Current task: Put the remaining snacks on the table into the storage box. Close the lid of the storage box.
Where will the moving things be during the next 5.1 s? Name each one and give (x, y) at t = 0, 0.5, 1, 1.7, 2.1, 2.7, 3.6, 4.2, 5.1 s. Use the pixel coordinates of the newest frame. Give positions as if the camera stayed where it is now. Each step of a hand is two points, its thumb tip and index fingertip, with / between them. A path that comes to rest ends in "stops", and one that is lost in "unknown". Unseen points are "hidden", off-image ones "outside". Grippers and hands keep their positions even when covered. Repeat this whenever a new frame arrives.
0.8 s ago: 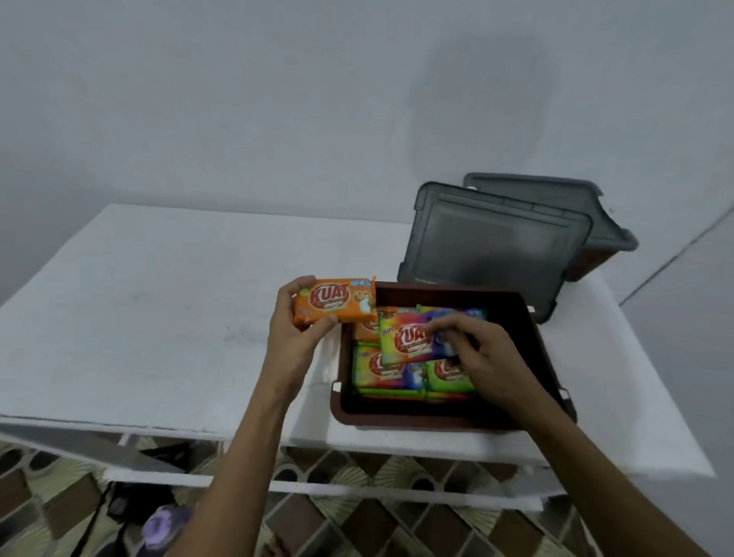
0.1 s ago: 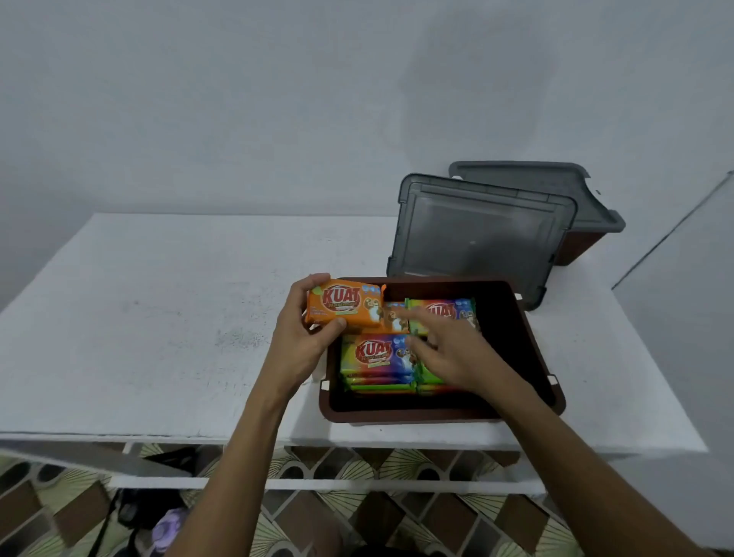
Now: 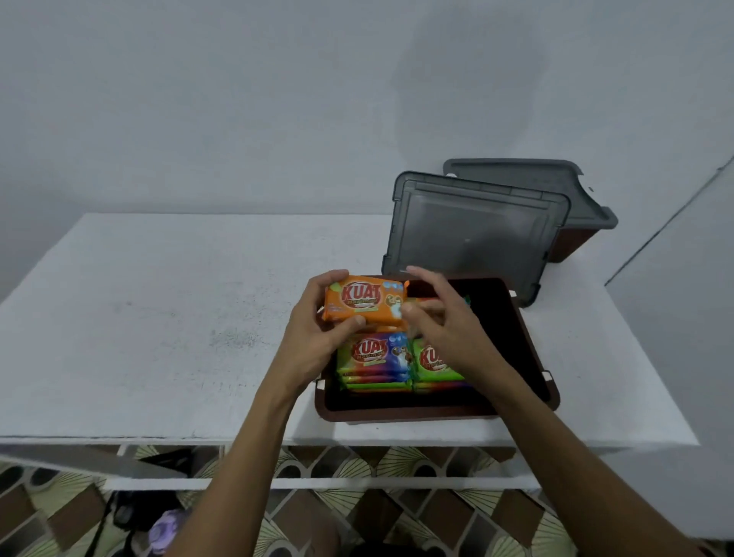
orange snack packet: (365, 300) (448, 345) (434, 350) (434, 361) (434, 361) (434, 361) hidden hidden hidden
gray storage box lid: (474, 237) (474, 237) (474, 237) (471, 237) (453, 232) (420, 307) (426, 341) (427, 343) (529, 299)
brown storage box: (434, 353) (434, 353) (434, 353) (434, 353) (434, 353) (434, 353) (434, 353) (436, 423) (533, 366)
left hand: (363, 316)/(348, 275) (390, 330)/(386, 304) (388, 332)/(382, 309) (394, 228)/(382, 217) (347, 207)/(368, 226) (327, 301)/(322, 290) (336, 334)/(303, 306) (358, 338)/(335, 320) (453, 291)/(445, 271)
right hand: (405, 306)/(404, 276) (479, 348)/(467, 329) (459, 350)/(450, 327) (558, 235)/(560, 232) (568, 233)/(536, 244) (508, 292)/(503, 282) (521, 331)/(530, 299) (514, 334)/(520, 305) (607, 291)/(610, 268)

